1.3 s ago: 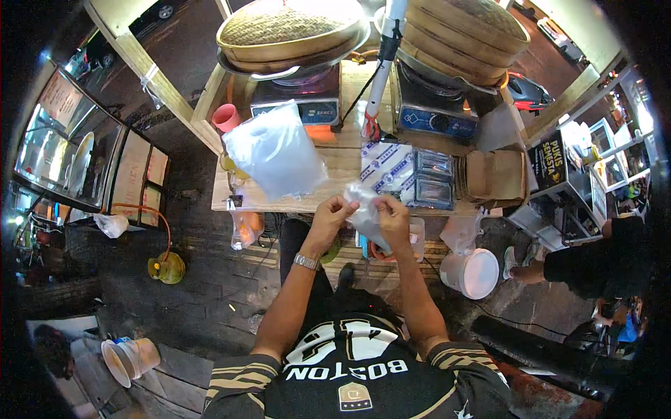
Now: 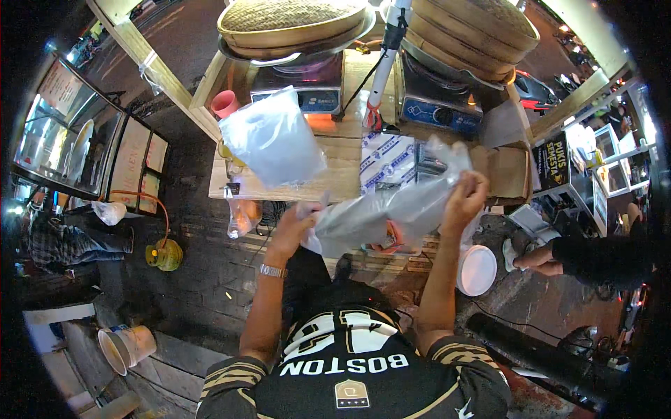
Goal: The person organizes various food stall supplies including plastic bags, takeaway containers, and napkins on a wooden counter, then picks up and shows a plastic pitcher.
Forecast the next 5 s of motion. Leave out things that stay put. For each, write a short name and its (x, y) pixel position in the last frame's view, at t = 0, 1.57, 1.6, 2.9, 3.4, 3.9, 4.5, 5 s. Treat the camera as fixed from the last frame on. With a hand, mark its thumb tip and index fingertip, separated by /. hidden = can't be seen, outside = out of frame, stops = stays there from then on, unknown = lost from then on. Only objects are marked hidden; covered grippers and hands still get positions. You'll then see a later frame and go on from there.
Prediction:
clear plastic bag: (351, 223) (346, 237) (343, 238) (356, 271) (271, 173) (305, 136) (285, 141) (272, 132)
clear plastic bag: (432, 194) (396, 177) stops
left hand: (317, 217)/(318, 210) (321, 239)/(309, 247) (323, 240)/(310, 247) (293, 238)/(318, 239) (220, 130)/(233, 121) (283, 155)/(288, 152) (272, 159)/(279, 156) (264, 153)/(244, 136)
right hand: (463, 172)/(463, 174) (353, 228)/(359, 218) (351, 230)/(356, 220) (352, 217)/(354, 217) (314, 104)/(313, 115) (322, 139)/(320, 138) (288, 96)/(288, 91) (283, 171)/(292, 107)

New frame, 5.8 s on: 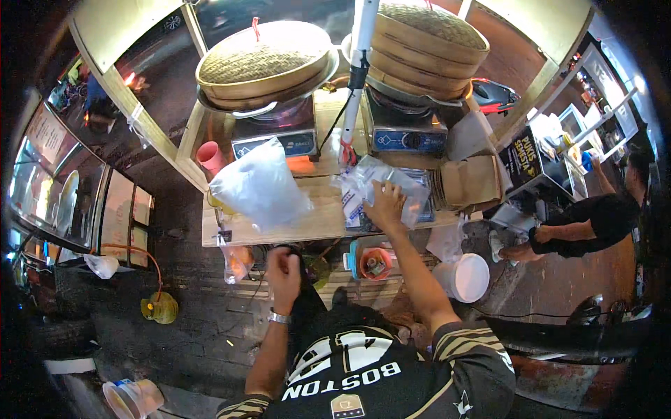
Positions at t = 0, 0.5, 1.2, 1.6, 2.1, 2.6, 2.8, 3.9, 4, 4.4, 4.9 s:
clear plastic bag: (380, 186) (360, 217) (325, 276) (333, 270) (317, 258) (313, 303) (323, 283) (273, 185) (281, 179) (267, 189) (268, 176)
left hand: (296, 256)/(285, 250) (345, 226)/(343, 226) (320, 260)/(305, 236) (325, 260)/(328, 262) (285, 247)/(287, 251) (289, 253)/(305, 245) (271, 264)/(287, 256) (259, 208)/(256, 211) (263, 203)/(261, 206) (229, 206)/(194, 187) (266, 189)/(252, 175)
right hand: (367, 198)/(374, 190) (349, 257)/(353, 253) (342, 258)/(348, 266) (339, 268)/(345, 270) (348, 270)/(350, 249) (337, 280)/(322, 272) (342, 246)/(330, 238) (301, 185)/(298, 187) (306, 188)/(304, 189) (290, 174)/(297, 134) (271, 214)/(265, 181)

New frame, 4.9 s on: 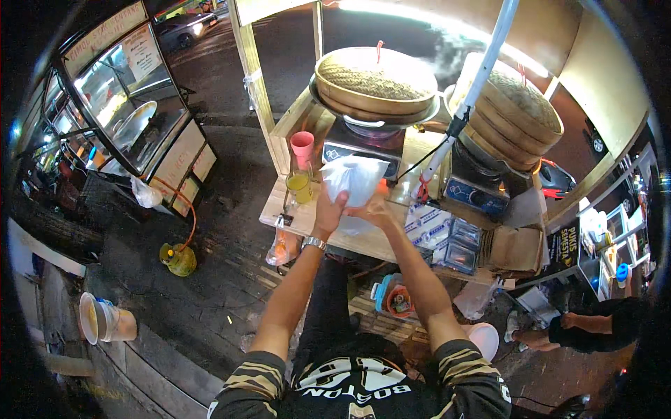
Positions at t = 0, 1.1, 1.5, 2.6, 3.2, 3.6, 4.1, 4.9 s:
bottle covered with layered plastic bags: (353, 184) (349, 190) (344, 191) (285, 211) (196, 149) (212, 144) (237, 149) (278, 158)
glass mug of yellow drink: (300, 186) (300, 186) (300, 186) (300, 186) (300, 186) (300, 185) (316, 198) (365, 222)
left hand: (349, 191)/(337, 175) (359, 208)/(313, 165) (344, 204)/(318, 166) (294, 204)/(290, 184) (203, 161)/(198, 148) (224, 142)/(213, 137) (249, 151)/(238, 145) (279, 144)/(270, 135)
right hand: (344, 214)/(348, 185) (350, 228)/(369, 188) (340, 225)/(351, 197) (313, 253)/(335, 223) (316, 225)/(319, 219) (295, 203)/(294, 208) (320, 218)/(317, 227) (370, 244)/(366, 251)

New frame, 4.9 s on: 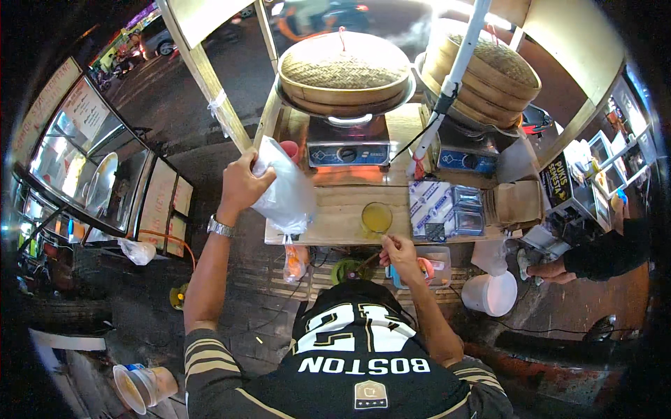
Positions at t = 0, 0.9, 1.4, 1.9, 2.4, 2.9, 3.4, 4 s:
glass mug of yellow drink: (376, 218) (378, 242) (372, 303) (378, 357) (382, 363) (378, 359) (383, 357) (389, 348)
left hand: (271, 168)/(258, 160) (278, 189)/(260, 175) (360, 331)/(343, 259) (363, 376)/(338, 296) (358, 389)/(347, 306) (351, 390)/(347, 303) (349, 388)/(351, 300) (355, 376)/(354, 292)
right hand: (386, 236)/(382, 243) (400, 258)/(402, 265) (417, 306)/(429, 291) (444, 361)/(451, 330) (454, 377)/(464, 346) (466, 386)/(470, 348) (468, 384)/(472, 348) (470, 381)/(477, 343)

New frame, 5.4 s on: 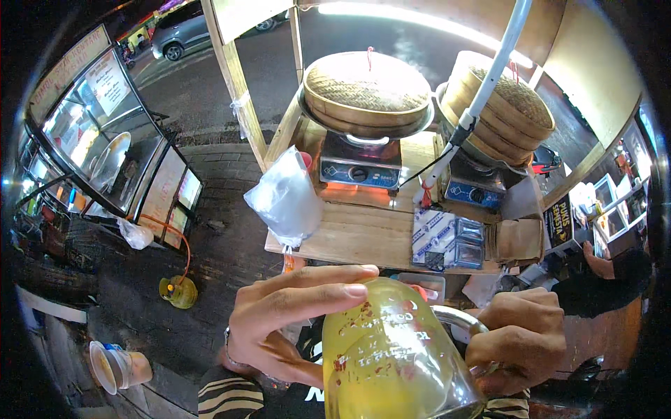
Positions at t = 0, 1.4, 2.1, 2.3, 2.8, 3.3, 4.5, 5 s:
glass mug of yellow drink: (396, 353) (404, 349) (403, 347) (403, 346) (383, 305) (348, 237) (325, 207) (325, 207)
left hand: (347, 381)/(360, 288) (352, 377)/(367, 285) (357, 376)/(367, 284) (350, 376)/(364, 283) (356, 333)/(350, 257) (323, 300)/(320, 288) (360, 290)/(357, 282) (444, 262)/(444, 251)
right hand: (459, 390)/(469, 356) (462, 385)/(474, 349) (469, 392)/(485, 354) (466, 380)/(476, 346) (419, 317)/(426, 297) (365, 249)/(366, 256) (446, 282)/(442, 284) (456, 295)/(452, 293)

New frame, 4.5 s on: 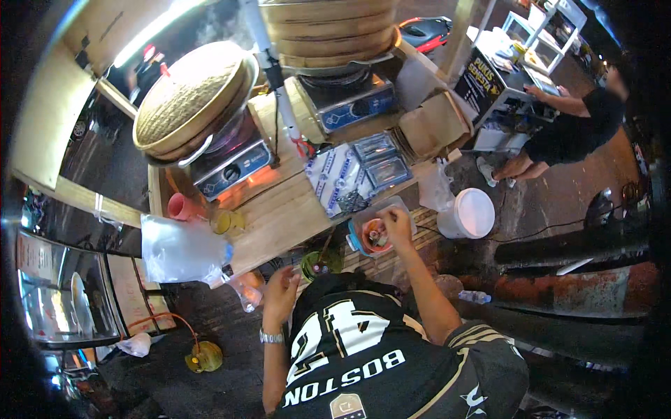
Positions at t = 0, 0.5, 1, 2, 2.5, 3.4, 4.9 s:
stack of clear plastic takeaway containers: (382, 161) (382, 161) (382, 161) (370, 154) (316, 217) (313, 245) (277, 261)
white and blue printed packet: (338, 180) (337, 170) (323, 184) (318, 180) (325, 183) stops
red and white printed packet: hidden hidden hidden hidden (375, 164) (375, 164) (334, 178)
left hand: (297, 276)/(293, 269) (360, 198)/(354, 188) (358, 162)/(354, 150) (337, 171)/(334, 165) (296, 223)/(290, 212) (302, 258)/(290, 250) (274, 271)/(265, 264)
right hand: (379, 213)/(377, 217) (403, 216)/(398, 217) (387, 194)/(378, 196) (376, 172)/(376, 168) (346, 237)/(337, 230) (376, 215)/(376, 220) (345, 178)/(365, 166)

